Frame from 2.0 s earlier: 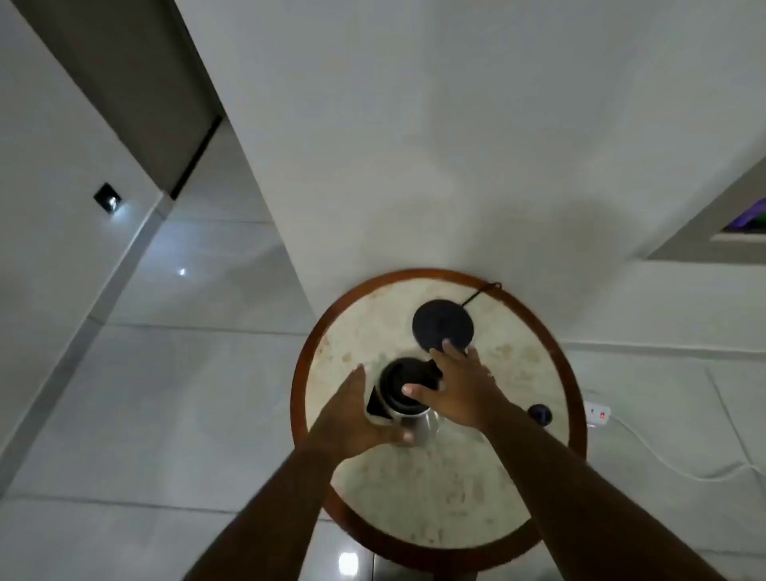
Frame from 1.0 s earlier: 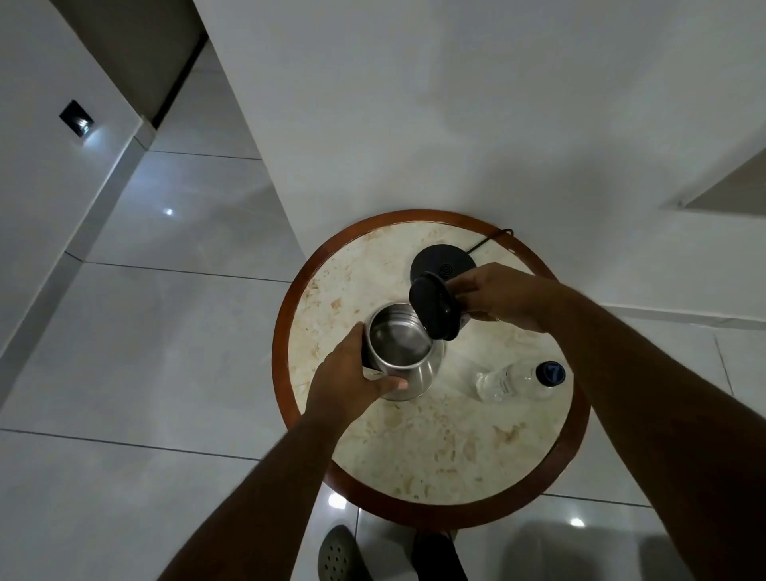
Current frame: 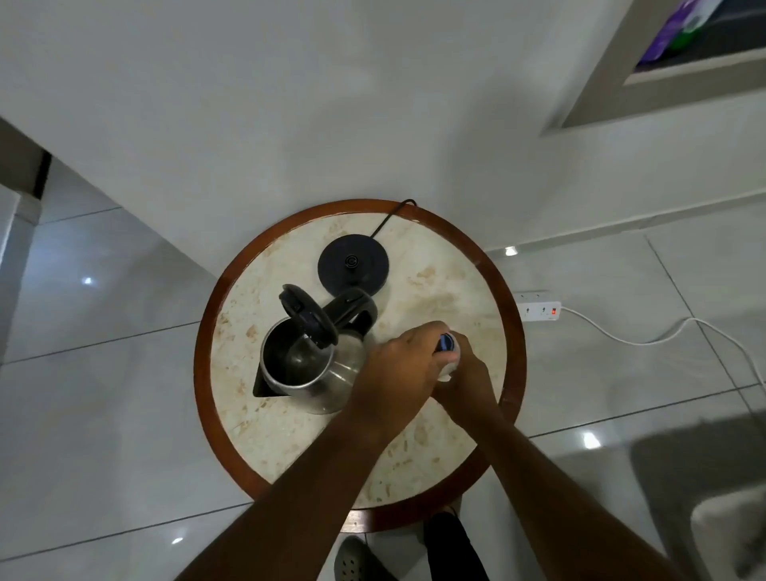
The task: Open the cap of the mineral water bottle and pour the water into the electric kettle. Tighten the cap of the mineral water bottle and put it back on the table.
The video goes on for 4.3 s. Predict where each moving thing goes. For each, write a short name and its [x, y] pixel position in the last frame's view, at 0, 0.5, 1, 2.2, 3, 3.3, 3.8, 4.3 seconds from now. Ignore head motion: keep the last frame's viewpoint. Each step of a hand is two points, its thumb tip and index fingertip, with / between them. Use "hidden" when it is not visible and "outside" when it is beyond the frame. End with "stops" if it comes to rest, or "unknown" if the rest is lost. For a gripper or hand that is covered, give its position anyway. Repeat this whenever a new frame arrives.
clear plastic water bottle: [445, 365] [426, 361] [398, 372] [369, 437] [361, 415] [393, 452] [424, 383] [450, 350]
dark blue bottle cap: [444, 344] [430, 344] [351, 396] [288, 412] [290, 416] [291, 415] [408, 362] [455, 328]
left hand: [452, 343]/[442, 319] [454, 342]/[425, 322] [368, 395]/[358, 386] [300, 407]/[289, 387] [303, 410]/[292, 390] [307, 408]/[313, 404] [429, 360]/[409, 328] [479, 332]/[444, 303]
right hand: [412, 373]/[432, 339] [403, 362]/[424, 345] [374, 398]/[403, 351] [301, 428]/[350, 399] [294, 387]/[324, 391] [365, 461]/[380, 415] [391, 404]/[415, 350] [421, 354]/[449, 329]

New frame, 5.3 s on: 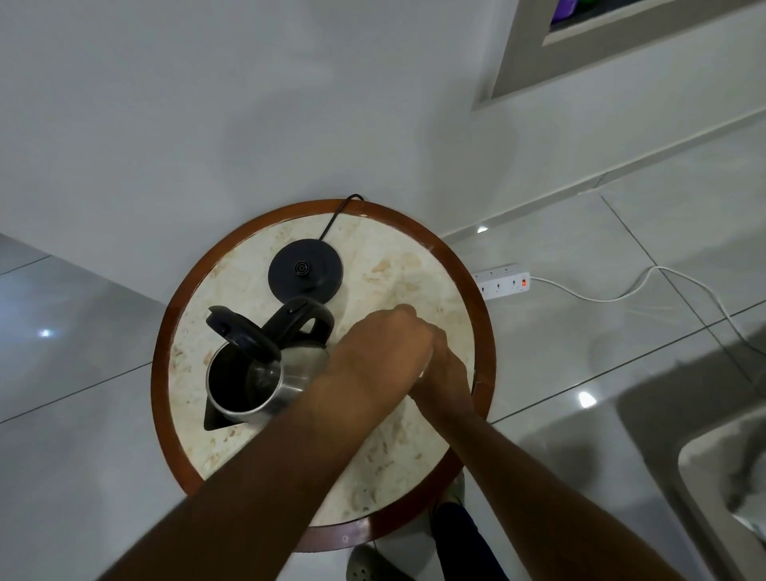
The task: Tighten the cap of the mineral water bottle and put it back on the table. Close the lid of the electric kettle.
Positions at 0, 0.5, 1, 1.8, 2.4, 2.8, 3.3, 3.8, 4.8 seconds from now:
steel electric kettle with black lid: [263, 380] [263, 380] [263, 380] [267, 385] [267, 341] [278, 247] [279, 251] [280, 256] [281, 262]
clear plastic water bottle: [423, 365] [403, 355] [389, 348] stops
left hand: [410, 333]/[414, 337] [401, 378]/[381, 307] [307, 439]/[266, 427] [276, 420]/[220, 379] [269, 366]/[228, 318] [270, 264]/[245, 209] [268, 252]/[242, 210] [264, 235]/[230, 207] [262, 239]/[228, 205]
right hand: [395, 367]/[408, 342] [374, 374]/[415, 316] [429, 258]/[448, 238] [222, 385]/[267, 335] [297, 308]/[297, 302] [313, 220]/[317, 210] [309, 225]/[322, 213] [301, 214]/[321, 175] [303, 213]/[320, 178]

